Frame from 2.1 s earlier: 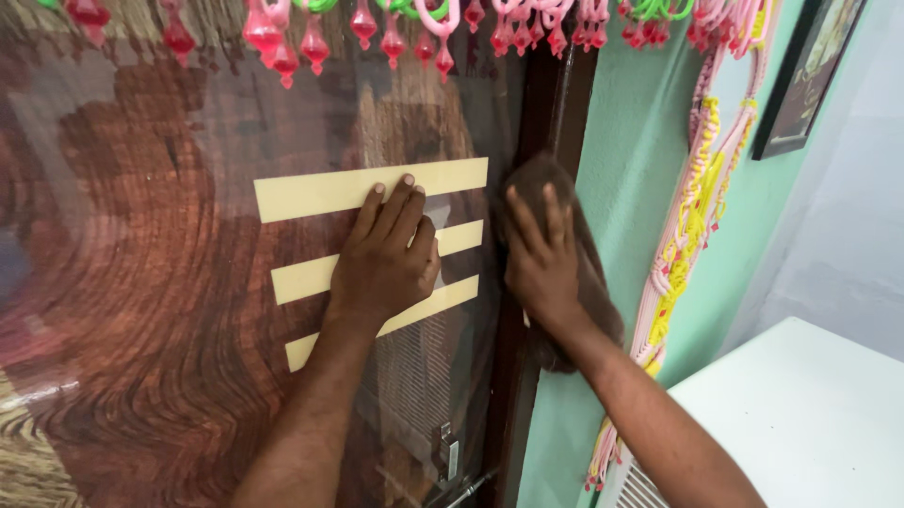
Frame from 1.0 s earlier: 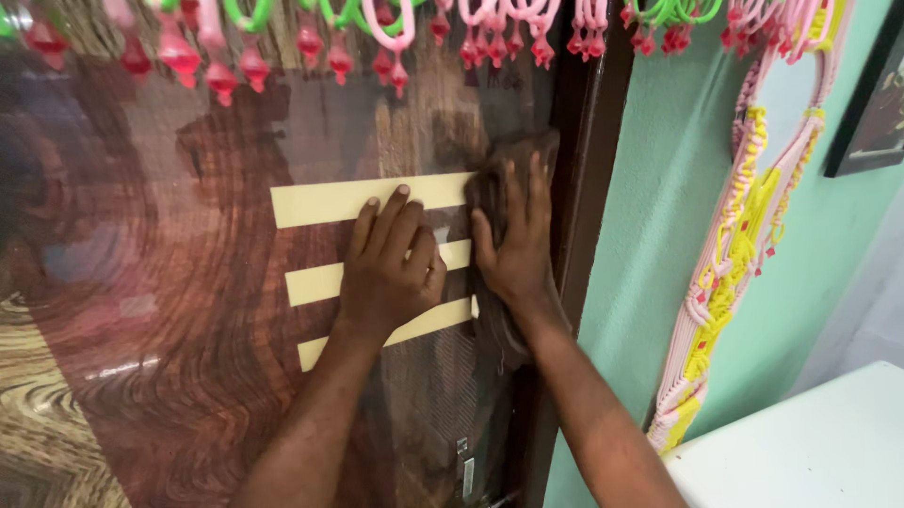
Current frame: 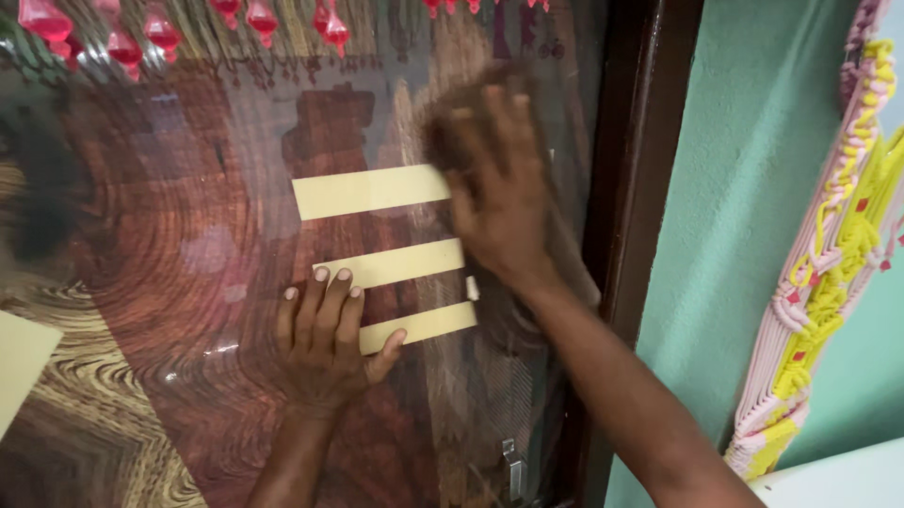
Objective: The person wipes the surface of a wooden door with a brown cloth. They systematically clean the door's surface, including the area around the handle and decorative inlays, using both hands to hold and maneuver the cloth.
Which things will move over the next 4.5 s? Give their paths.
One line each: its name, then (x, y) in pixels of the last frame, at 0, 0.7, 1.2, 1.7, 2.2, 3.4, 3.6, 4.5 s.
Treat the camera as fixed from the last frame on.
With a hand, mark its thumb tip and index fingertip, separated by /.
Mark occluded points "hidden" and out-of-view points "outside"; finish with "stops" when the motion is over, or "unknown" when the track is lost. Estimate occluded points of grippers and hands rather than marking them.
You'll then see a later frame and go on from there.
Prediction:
brown cloth: (501, 198) (487, 219) (516, 228) (352, 270) (521, 272) (378, 326) (351, 254) (454, 319)
left hand: (399, 326)/(357, 291) (363, 317)/(308, 292) (360, 316)/(304, 290) (338, 338)/(273, 300) (302, 365)/(251, 335) (314, 395)/(247, 344) (311, 394)/(244, 343) (303, 384)/(250, 346)
right hand: (455, 174)/(461, 108) (430, 205)/(431, 137) (471, 181)/(501, 115) (276, 284)/(225, 225) (491, 224)/(516, 169) (332, 322)/(289, 276) (310, 240)/(298, 169) (433, 320)/(417, 273)

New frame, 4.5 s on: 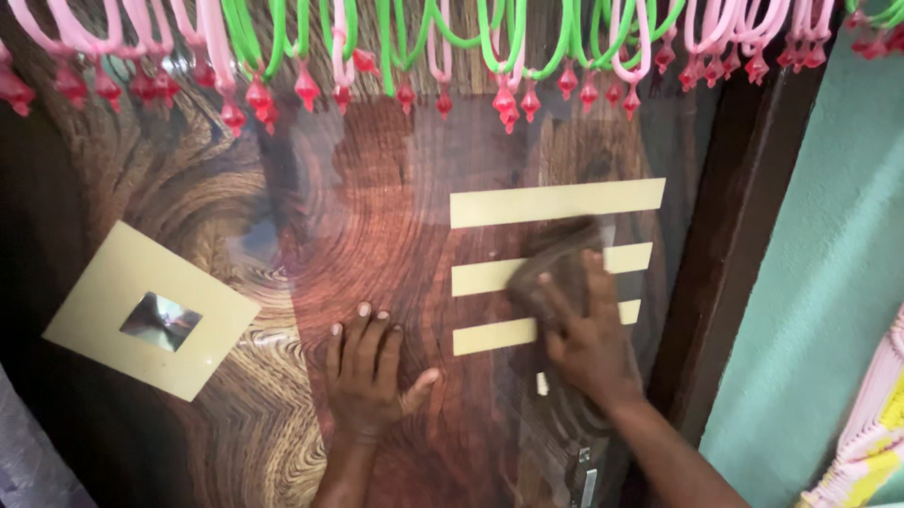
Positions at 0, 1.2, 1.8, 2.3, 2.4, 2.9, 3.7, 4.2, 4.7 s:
brown cloth: (572, 322) (621, 271) (488, 348) (472, 286) (471, 312) (486, 391) (484, 276) (426, 415) (377, 276)
left hand: (438, 366)/(395, 327) (411, 351)/(394, 331) (410, 362)/(395, 340) (422, 363)/(398, 337) (429, 367)/(396, 336) (444, 371)/(410, 333) (239, 391)/(189, 367) (232, 402)/(178, 375) (216, 406)/(163, 384)
right hand: (547, 321)/(541, 276) (594, 231)/(631, 180) (450, 351)/(430, 306) (420, 263)/(431, 205) (420, 298)/(427, 243) (445, 396)/(431, 361) (425, 252)/(432, 191) (381, 438)/(328, 413) (325, 260)/(311, 192)

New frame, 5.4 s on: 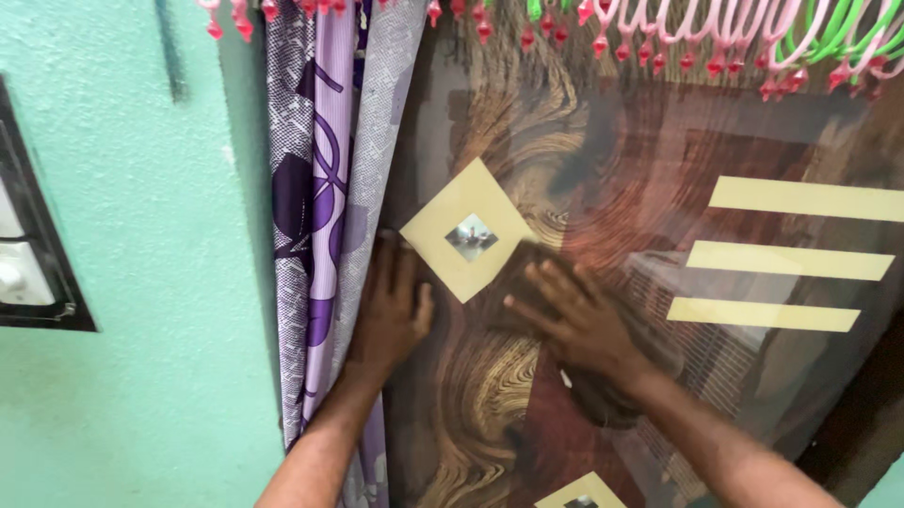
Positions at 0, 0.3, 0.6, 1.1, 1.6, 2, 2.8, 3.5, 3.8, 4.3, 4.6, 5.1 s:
brown cloth: (586, 332) (594, 234) (471, 230) (460, 369) (504, 320) (531, 281) (551, 359) (602, 338) (551, 353) (522, 278) (583, 318) (618, 361)
left hand: (425, 288)/(407, 248) (388, 299)/(375, 262) (374, 301)/(362, 270) (376, 310)/(364, 277) (398, 321)/(386, 284) (412, 330)/(396, 294) (422, 330)/(409, 300) (517, 367)/(502, 326) (603, 352)/(554, 302) (548, 238)/(511, 197) (634, 298)/(632, 260) (661, 340)/(676, 308)
right hand: (541, 329)/(512, 297) (552, 203)/(568, 151) (420, 222)/(413, 164) (407, 379)/(392, 346) (484, 317)/(450, 280) (486, 261)/(507, 213) (528, 351)/(487, 329) (544, 326)/(579, 280) (541, 380)/(545, 329) (700, 378)/(717, 347) (708, 383)/(723, 353) (713, 383)/(728, 353)

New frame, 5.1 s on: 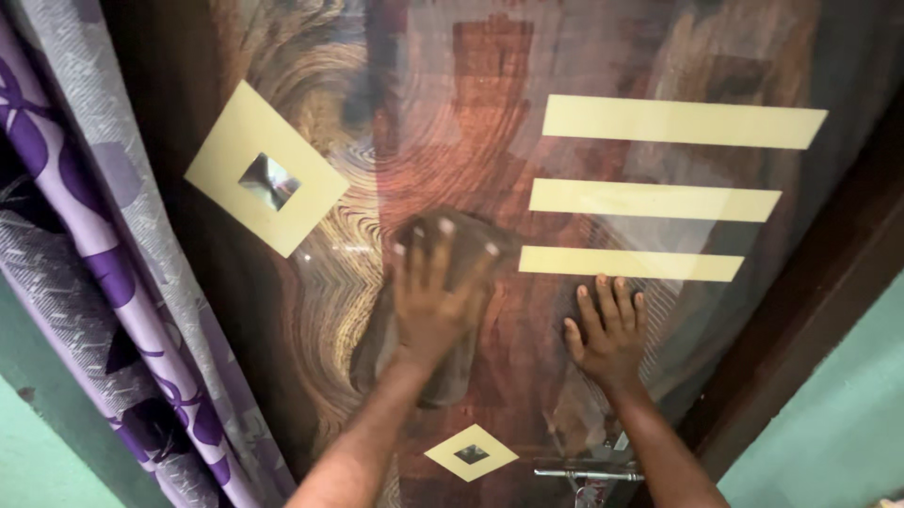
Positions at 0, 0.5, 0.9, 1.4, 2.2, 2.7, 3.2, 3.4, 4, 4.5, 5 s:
brown cloth: (429, 308) (295, 207) (394, 371) (430, 305) (535, 287) (669, 292) (698, 277) (727, 270) (601, 292) (702, 252) (581, 201)
left hand: (485, 281)/(490, 245) (340, 176)/(312, 124) (443, 362)/(446, 339) (481, 294)/(491, 250) (583, 260)/(578, 216) (733, 324)/(703, 237) (503, 257)/(488, 227) (517, 267)/(495, 230) (527, 284)/(491, 235) (529, 284)/(493, 235) (516, 274)/(496, 236)
right hand: (570, 319)/(582, 288) (564, 282)/(574, 243) (565, 284)/(573, 250) (579, 277)/(591, 244) (606, 270)/(626, 241) (615, 312)/(672, 264) (658, 254)/(720, 210) (689, 232)/(768, 188) (587, 288)/(565, 253) (669, 219)/(716, 171) (542, 196)/(533, 143)

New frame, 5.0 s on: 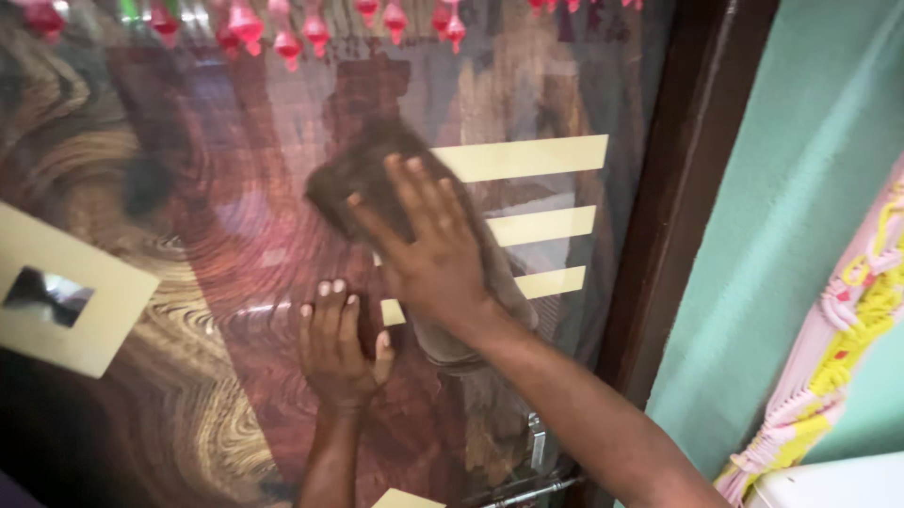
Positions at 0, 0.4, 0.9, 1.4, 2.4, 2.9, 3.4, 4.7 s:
brown cloth: (421, 243) (602, 220) (557, 318) (516, 319) (522, 340) (552, 365) (574, 365) (441, 373)
left hand: (383, 329)/(352, 296) (380, 321)/(353, 297) (378, 321)/(351, 296) (383, 328)/(355, 299) (391, 340)/(352, 309) (392, 333)/(360, 308) (397, 346)/(371, 321) (371, 454)/(341, 428)
right hand: (384, 246)/(353, 197) (568, 186)/(594, 132) (521, 307)/(548, 264) (498, 312)/(487, 274) (502, 320)/(510, 285) (531, 339)/(564, 305) (564, 338)/(564, 302) (400, 386)/(371, 361)

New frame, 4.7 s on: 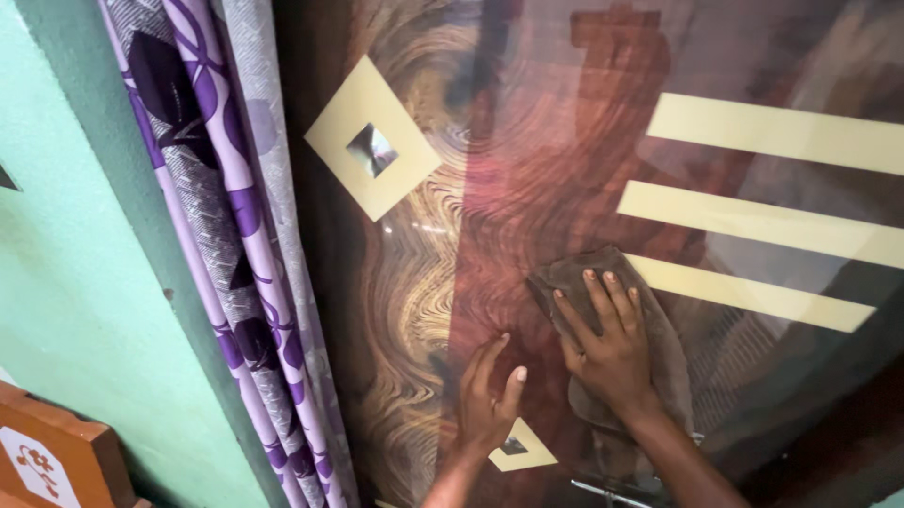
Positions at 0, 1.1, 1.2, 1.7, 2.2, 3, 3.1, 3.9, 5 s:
brown cloth: (614, 339) (442, 302) (416, 290) (344, 280) (472, 321) (427, 288) (456, 293) (530, 323) (610, 307)
left hand: (523, 369)/(506, 335) (493, 288)/(440, 252) (461, 268)/(399, 238) (372, 259)/(315, 233) (514, 333)/(509, 299) (491, 282)/(439, 246) (524, 289)/(471, 246) (472, 312)/(469, 294) (484, 326)/(468, 287)
right hand: (568, 330)/(557, 295) (543, 331)/(527, 310) (535, 330)/(523, 314) (541, 327)/(532, 314) (546, 331)/(539, 321) (547, 337)/(547, 327) (550, 341)/(553, 331) (498, 309)/(521, 282) (604, 307)/(600, 267)

